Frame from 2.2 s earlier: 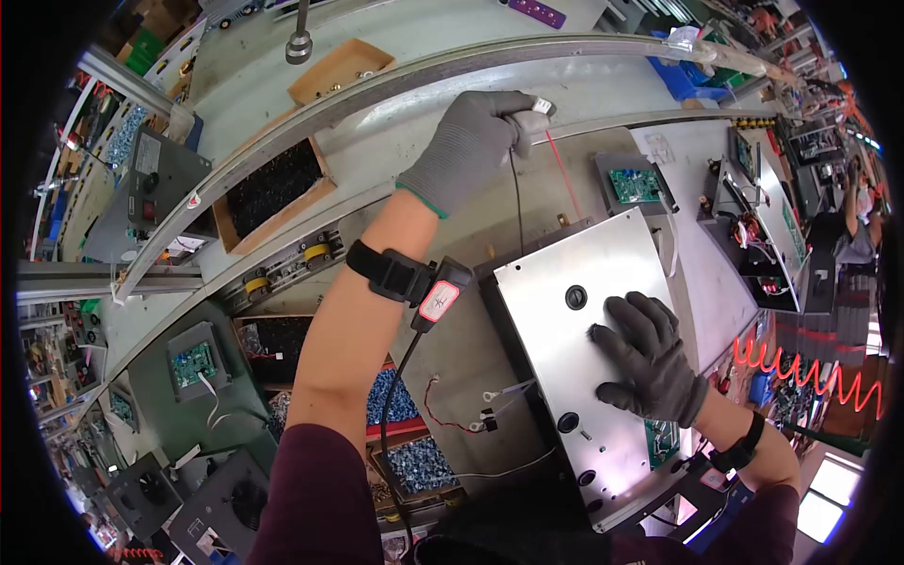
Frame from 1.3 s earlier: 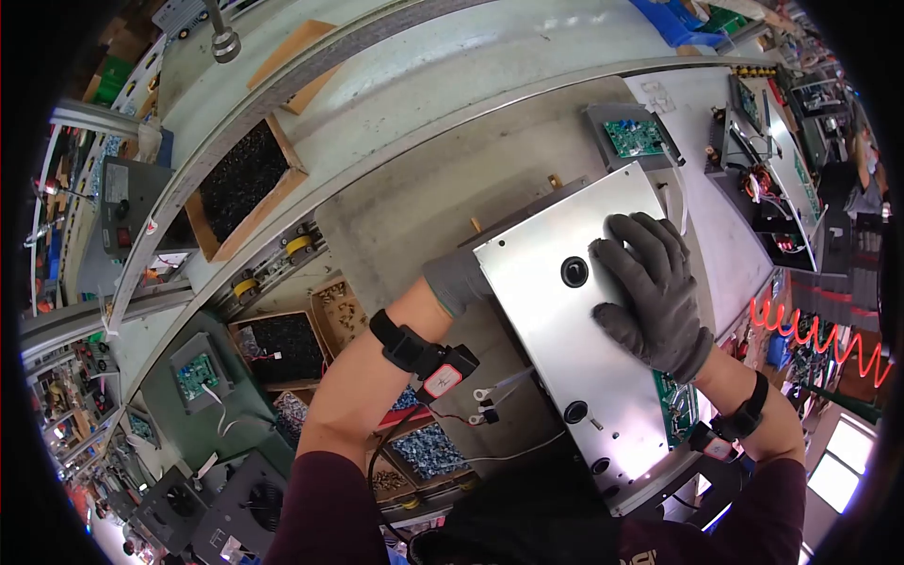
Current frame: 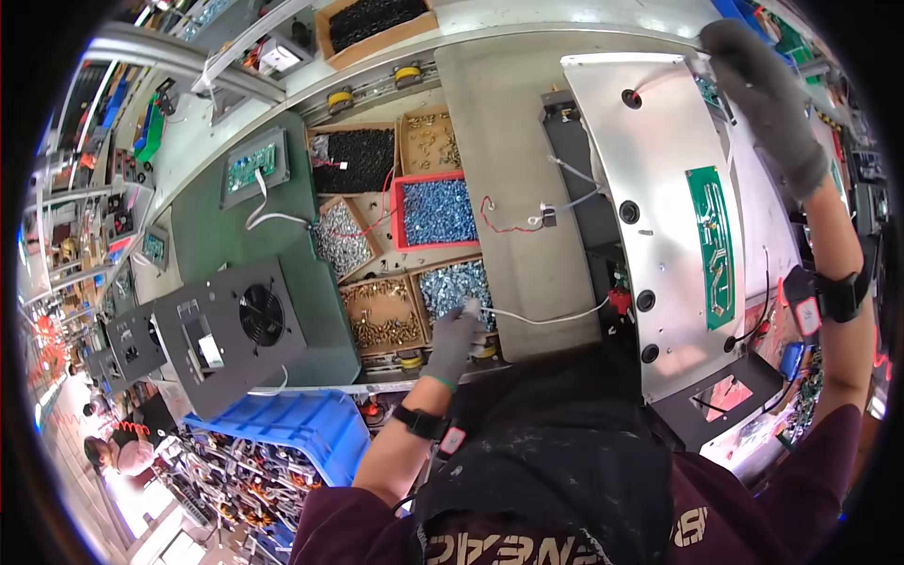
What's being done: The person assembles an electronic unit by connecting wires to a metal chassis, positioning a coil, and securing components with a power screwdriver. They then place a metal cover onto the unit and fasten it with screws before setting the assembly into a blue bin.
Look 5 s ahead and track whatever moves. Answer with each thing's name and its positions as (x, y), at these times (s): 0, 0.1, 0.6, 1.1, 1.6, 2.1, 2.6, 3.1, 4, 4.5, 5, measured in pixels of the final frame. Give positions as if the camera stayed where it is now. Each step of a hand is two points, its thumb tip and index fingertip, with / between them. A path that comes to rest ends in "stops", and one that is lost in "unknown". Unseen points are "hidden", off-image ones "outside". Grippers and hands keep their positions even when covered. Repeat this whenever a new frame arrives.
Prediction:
chassis with silver panel: (664, 233) (664, 233) (664, 233) (664, 233) (724, 242) (773, 221) (818, 217) (847, 216) stops
red wire with white plug: (657, 78) (616, 47) (616, 47) (616, 47) (616, 47) (616, 47) (616, 47) hidden hidden hidden hidden
white cable: (544, 319) (547, 322) (620, 323) (647, 347) (737, 300) (737, 300) hidden hidden hidden hidden hidden
grey pallet board: (516, 184) (516, 184) (516, 184) (516, 184) (516, 184) (674, 210) (762, 220) (802, 197) (802, 197) hidden hidden
green pallet board: (261, 254) (261, 254) (261, 254) (261, 254) (261, 254) (261, 254) (261, 254) (272, 259) (331, 259) (455, 226) (545, 164)
dark metal chassis: (226, 336) (226, 336) (226, 336) (226, 336) (226, 336) (226, 336) (226, 336) (226, 336) (299, 322) (494, 295) (613, 246)
left hand: (473, 303)/(472, 307) (487, 305)/(490, 313) (621, 306)/(624, 299) (644, 301)/(648, 280) (495, 310)/(482, 298) (574, 301)/(562, 289) (684, 305)/(679, 288) (380, 336)/(347, 346) (475, 339)/(460, 347) (623, 361)/(616, 350) (326, 312)/(328, 307)
right hand: (722, 69)/(708, 45) (762, 91)/(752, 38) (776, 269)/(777, 230) (677, 322)/(663, 297) (748, 444)/(764, 419) (767, 379)/(782, 380) (842, 310)/(858, 298) (712, 219)/(708, 207) (715, 206)/(712, 196) (702, 197)/(698, 185) (682, 280)/(677, 270)

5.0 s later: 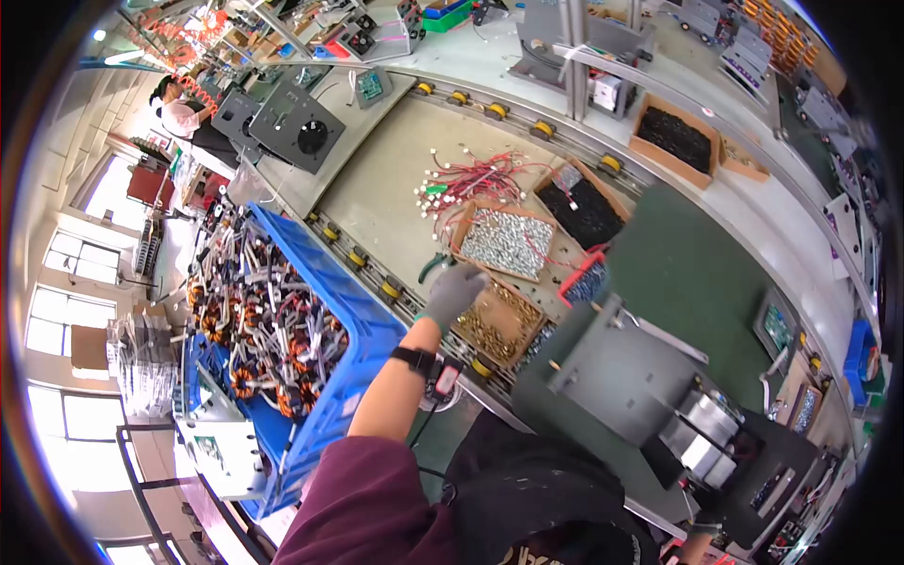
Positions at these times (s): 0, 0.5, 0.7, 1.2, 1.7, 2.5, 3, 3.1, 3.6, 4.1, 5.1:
red wire harness with ring terminals: hidden hidden hidden (483, 155) (501, 112) (678, 343) (654, 305) (656, 306) (656, 308) (588, 268) hidden
steel bolt with washers: hidden hidden hidden hidden hidden (678, 385) (648, 356) (665, 353) (661, 344) (613, 448) (594, 339)
left hand: (490, 279)/(486, 276) (445, 171)/(445, 169) (474, 155)/(479, 151) (488, 133)/(484, 136) (524, 68)/(530, 76) (677, 337)/(669, 333) (656, 293)/(650, 296) (656, 297)/(650, 301) (658, 300)/(649, 306) (596, 202)/(598, 213) (357, 124)/(364, 126)
right hand: (686, 482)/(688, 474) (644, 520)/(650, 515) (647, 524)/(653, 522) (673, 493)/(684, 487) (718, 506)/(722, 501) (697, 392)/(686, 365) (668, 356)/(654, 338) (683, 349)/(667, 334) (673, 344)/(668, 325) (603, 435)/(605, 425) (600, 354)/(598, 343)

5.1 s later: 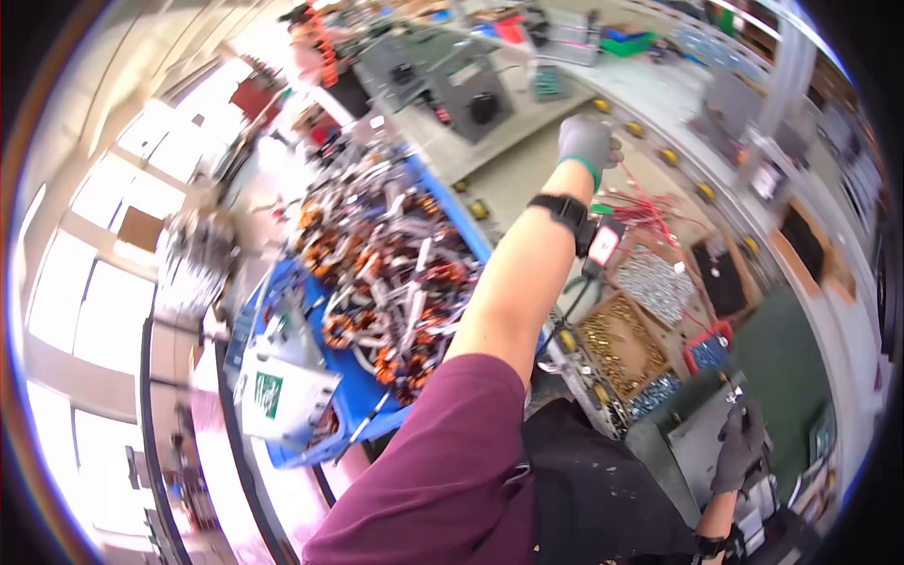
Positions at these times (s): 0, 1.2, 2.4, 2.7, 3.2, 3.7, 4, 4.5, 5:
steel bolt with washers: (736, 397) hidden (813, 375) (789, 390) (696, 447) (668, 458) (668, 474) stops
copper coil with white leads: hidden (269, 256) (751, 308) (737, 290) (754, 327) (726, 351) (720, 359) (715, 360) (713, 363)
left hand: (587, 122)/(592, 127) (321, 267)/(308, 284) (763, 377)/(758, 366) (754, 370)/(750, 355) (720, 408)/(719, 407) (692, 427)/(693, 425) (687, 437)/(689, 436) stops
right hand: (738, 410)/(738, 401) (706, 385)/(702, 379) (827, 379)/(813, 361) (799, 388)/(785, 381) (699, 447)/(701, 439) (667, 466)/(675, 457) (665, 478)/(669, 473) stops

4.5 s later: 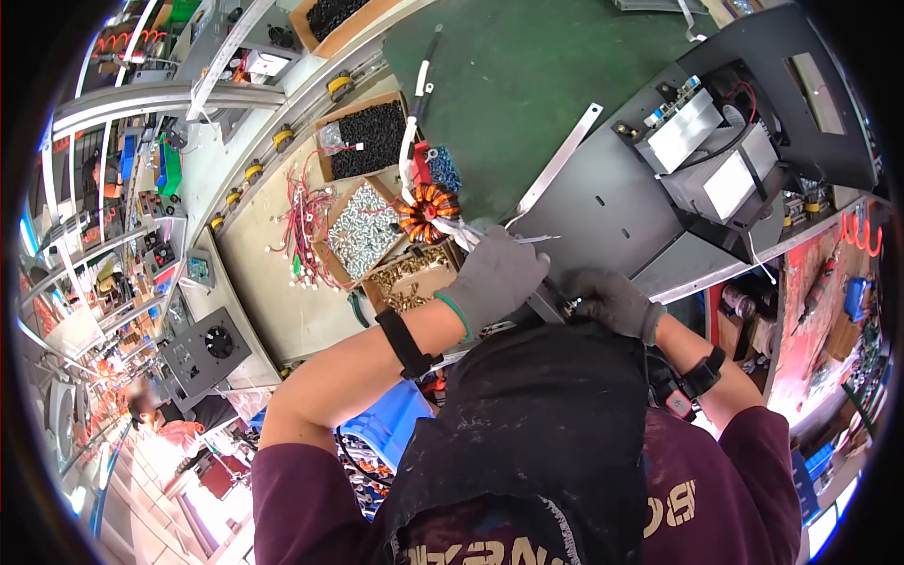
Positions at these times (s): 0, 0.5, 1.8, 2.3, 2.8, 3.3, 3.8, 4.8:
copper coil with white leads: (428, 212) (433, 213) (428, 231) (418, 235) (450, 233) (422, 253) (433, 256) (648, 243)
left hand: (523, 273)/(525, 267) (524, 279)/(535, 264) (513, 296)/(527, 277) (402, 237)/(368, 217) (431, 215)/(438, 216) (413, 233)/(398, 184) (436, 234)/(429, 208) (640, 234)/(671, 214)
right hand: (578, 309)/(574, 297) (582, 308)/(575, 294) (575, 304)/(568, 298) (575, 309)/(572, 304) (582, 312)/(571, 303) (575, 295)/(570, 292) (582, 254)/(587, 231) (663, 254)/(667, 231)

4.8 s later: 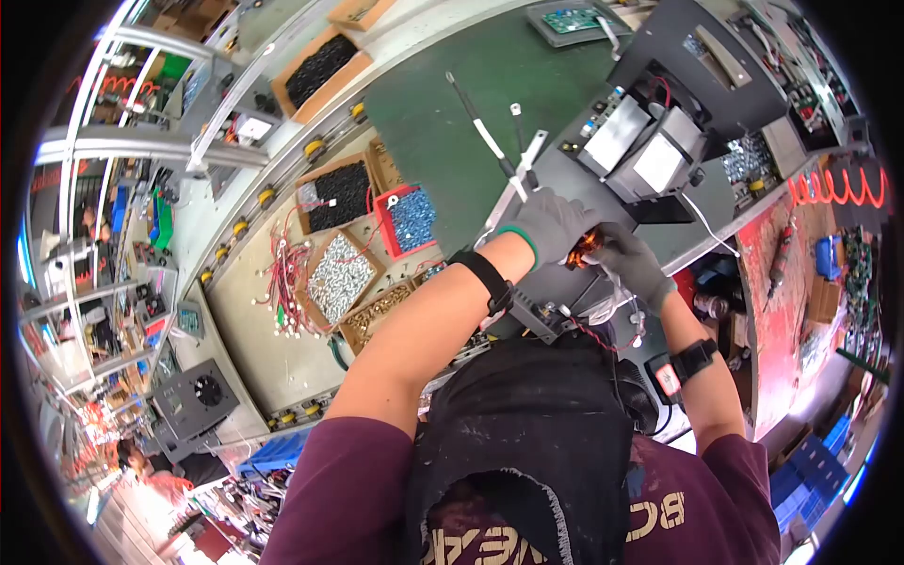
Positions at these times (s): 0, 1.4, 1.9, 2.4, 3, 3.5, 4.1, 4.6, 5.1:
dark metal chassis: (643, 162) (597, 108) (467, 145) stops
copper coil with white leads: (583, 247) (563, 191) (500, 179) stops
red power screwdriver: (781, 257) (781, 257) (781, 254) (780, 252) (780, 249) (756, 270) (536, 279) (540, 280) (549, 274)
small silver screw: hidden hidden hidden hidden hidden hidden (396, 259) (438, 227) (449, 222)
left hand: (572, 239)/(596, 215) (564, 197)/(550, 157) (388, 206)/(383, 204) (348, 283)/(347, 288) (338, 277)/(338, 274) (322, 292)/(321, 286) (371, 244)/(387, 228) (409, 215)/(437, 201) (417, 204)/(449, 203)
right hand: (598, 252)/(600, 233) (639, 30)/(635, 29) (662, 9)/outside (771, 207)/(766, 198) (780, 275)/(781, 263) (761, 270)/(765, 255) (542, 337)/(555, 285) (537, 333)/(561, 280) (549, 326)/(561, 270)

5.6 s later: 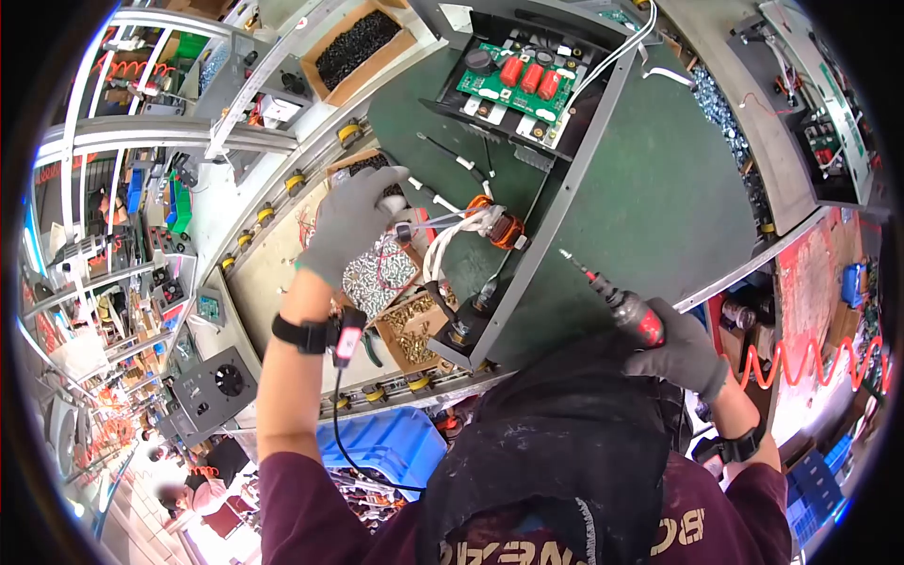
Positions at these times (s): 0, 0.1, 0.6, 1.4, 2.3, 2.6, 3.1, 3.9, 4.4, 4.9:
copper coil with white leads: (494, 223) (494, 223) (480, 214) (491, 216) (513, 218) (516, 218) (516, 218) hidden hidden (516, 219)
red power screwdriver: (630, 312) (618, 310) (619, 299) (625, 301) (624, 288) (651, 292) (612, 363) (636, 293) (627, 278) (621, 269)
small silver screw: hidden hidden hidden hidden hidden hidden (525, 314) (587, 244) (569, 237) (563, 234)
left hand: (399, 205)/(400, 171) (403, 207)/(413, 165) (481, 244)/(498, 196) (490, 222)/(501, 198) (495, 223)/(501, 193) (357, 205)/(371, 191) (511, 295)/(521, 298) (519, 226)/(542, 196) stops
right hand: (625, 368)/(643, 322) (614, 363)/(633, 317) (603, 345)/(626, 299) (605, 337)/(629, 293) (607, 322)/(637, 270) (639, 326)/(661, 282) (608, 416)/(625, 345) (636, 339)/(647, 293) (630, 321)/(641, 280) (627, 301)/(641, 266)

